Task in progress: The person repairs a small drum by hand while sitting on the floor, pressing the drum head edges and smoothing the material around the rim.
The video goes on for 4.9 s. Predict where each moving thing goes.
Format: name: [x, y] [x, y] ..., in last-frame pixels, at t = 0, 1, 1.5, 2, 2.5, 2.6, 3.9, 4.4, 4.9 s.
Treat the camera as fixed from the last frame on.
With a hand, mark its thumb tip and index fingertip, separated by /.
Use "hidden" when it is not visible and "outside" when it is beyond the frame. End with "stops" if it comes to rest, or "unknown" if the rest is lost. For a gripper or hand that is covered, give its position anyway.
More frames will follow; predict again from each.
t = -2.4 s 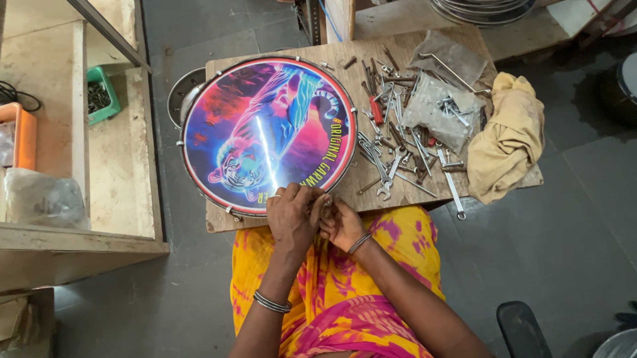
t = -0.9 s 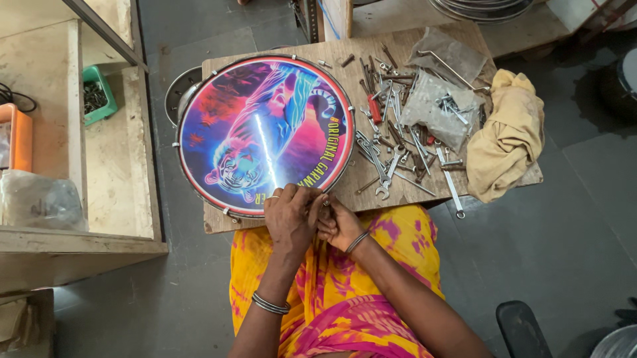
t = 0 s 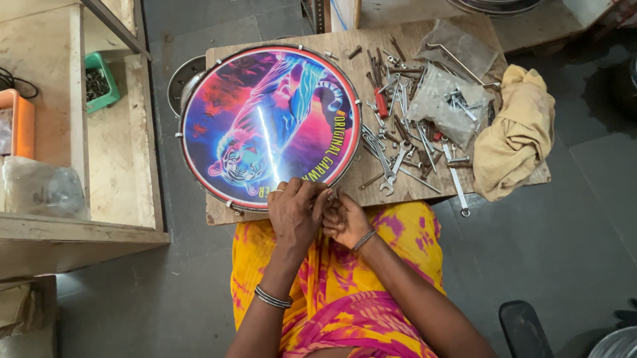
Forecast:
small drum with tiger-print head: [270, 127] [270, 128] [266, 126] [271, 127] [285, 124] [285, 127] [280, 123] stops
silver tension bolt: [331, 197] [330, 197] [328, 196] [330, 197] [309, 215] [307, 217] hidden hidden hidden
left hand: [329, 191]/[322, 188] [329, 191]/[321, 187] [328, 190]/[321, 187] [328, 191]/[322, 188] [306, 207]/[298, 200] [305, 210]/[298, 202] [326, 196]/[328, 174] stops
right hand: [340, 189]/[335, 208] [336, 190]/[332, 202] [335, 191]/[336, 209] [335, 193]/[332, 202] [311, 208]/[305, 216] [311, 211]/[303, 211] [402, 170]/[401, 170] [386, 168]/[390, 166] [405, 151]/[409, 141]

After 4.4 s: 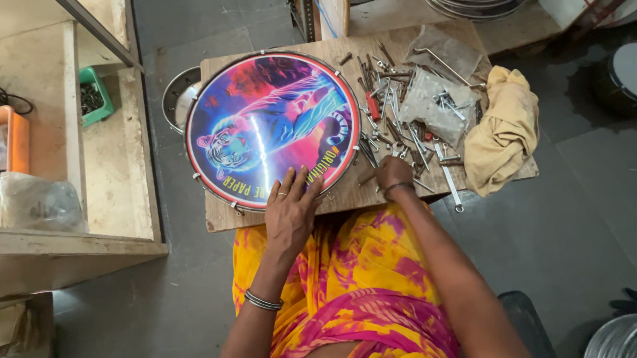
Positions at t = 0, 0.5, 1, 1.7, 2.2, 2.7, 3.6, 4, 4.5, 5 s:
small drum with tiger-print head: [273, 130] [273, 127] [272, 126] [270, 126] [267, 131] [267, 132] [266, 139] [255, 110] [261, 129] [266, 120]
silver tension bolt: hidden hidden hidden [365, 187] [340, 189] [328, 191] [339, 188] [342, 160] [340, 183] hidden
left hand: [318, 199]/[321, 176] [321, 197]/[322, 174] [321, 196]/[322, 174] [317, 195]/[320, 173] [317, 198]/[319, 175] [317, 198]/[318, 176] [322, 204]/[320, 185] [329, 183]/[331, 176] [328, 190]/[322, 185] [323, 188]/[316, 184]
right hand: [379, 169]/[383, 168] [397, 152]/[400, 142] [372, 165]/[373, 157] [374, 187]/[372, 185] [344, 193]/[342, 190] [329, 197]/[331, 188] [343, 194]/[343, 188] [348, 171]/[346, 167] [344, 187]/[344, 190] [402, 168]/[403, 164]

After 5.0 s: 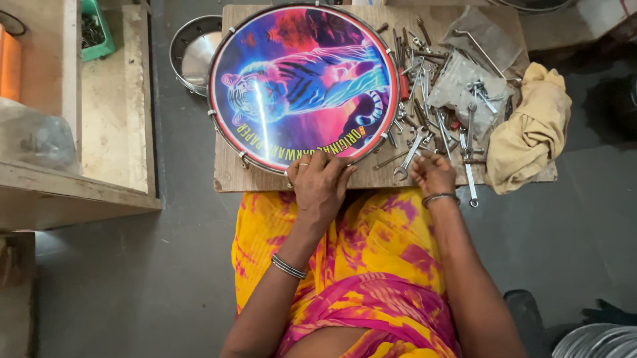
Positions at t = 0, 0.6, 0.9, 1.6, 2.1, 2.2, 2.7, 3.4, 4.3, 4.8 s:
right hand: [420, 157]/[421, 153] [407, 136]/[416, 132] [419, 133]/[421, 131] [365, 182]/[364, 176] [349, 183]/[347, 179] [349, 183]/[345, 179] [349, 182]/[338, 178] [349, 181]/[336, 178] [348, 181]/[339, 180] [349, 176]/[340, 176]

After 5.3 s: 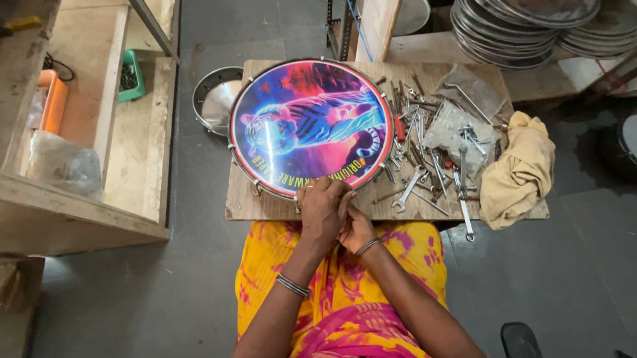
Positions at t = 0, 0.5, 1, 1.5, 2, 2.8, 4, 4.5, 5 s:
small drum with tiger-print head: [312, 129] [311, 127] [312, 124] [309, 122] [305, 117] [307, 118] [309, 118] [310, 120] [307, 127]
left hand: [354, 192]/[348, 189] [355, 193]/[348, 189] [353, 191]/[347, 188] [353, 190]/[346, 187] [352, 188]/[346, 186] [353, 188]/[346, 185] [354, 189]/[348, 186] [356, 189]/[348, 186] [350, 285]/[344, 271]
right hand: [350, 198]/[343, 202] [345, 205]/[354, 205] [348, 207]/[355, 201] [357, 198]/[363, 196] [362, 195]/[374, 202] [351, 204]/[360, 202] [357, 198]/[346, 195] [356, 191]/[349, 191] [396, 190]/[390, 194]

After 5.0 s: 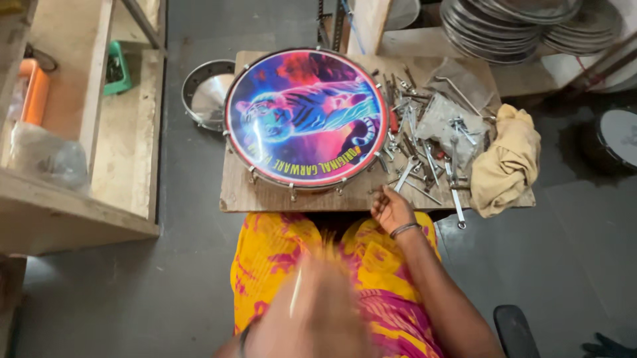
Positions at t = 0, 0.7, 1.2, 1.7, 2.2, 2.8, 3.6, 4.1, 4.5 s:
small drum with tiger-print head: [306, 118] [306, 120] [302, 127] stops
silver tension bolt: hidden hidden hidden hidden hidden [399, 177] [342, 211] [320, 209] [317, 203]
left hand: [351, 271]/[345, 256] [328, 328]/[314, 314] [333, 345]/[318, 329] [337, 330]/[322, 311] [327, 297]/[313, 280] [320, 276]/[318, 270] [290, 202]/[291, 183] [296, 203]/[297, 185] [317, 213]/[311, 196]
right hand: [386, 188]/[380, 192] [381, 140]/[379, 137] [333, 193]/[334, 194] [376, 199]/[370, 194] [382, 172]/[383, 167] [390, 188]/[389, 189] [342, 215]/[336, 208] [322, 212]/[317, 203] [317, 209]/[316, 202]

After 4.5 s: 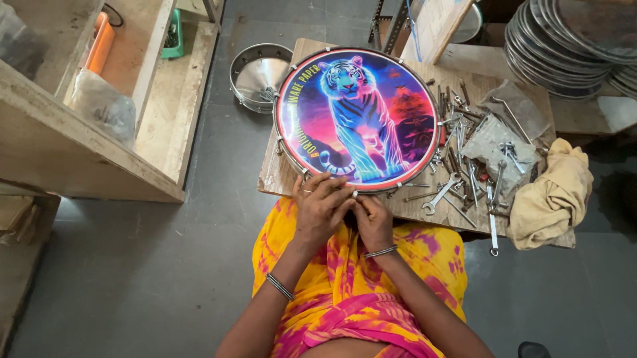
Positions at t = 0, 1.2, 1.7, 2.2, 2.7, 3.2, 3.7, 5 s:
left hand: [356, 204]/[354, 187] [358, 197]/[354, 188] [366, 194]/[362, 186] stops
right hand: [354, 201]/[354, 194] [443, 179]/[444, 176] [405, 167]/[411, 158] [407, 186]/[405, 187] [366, 210]/[364, 207] [365, 210]/[364, 204] [366, 205]/[355, 198] [367, 196]/[359, 198]

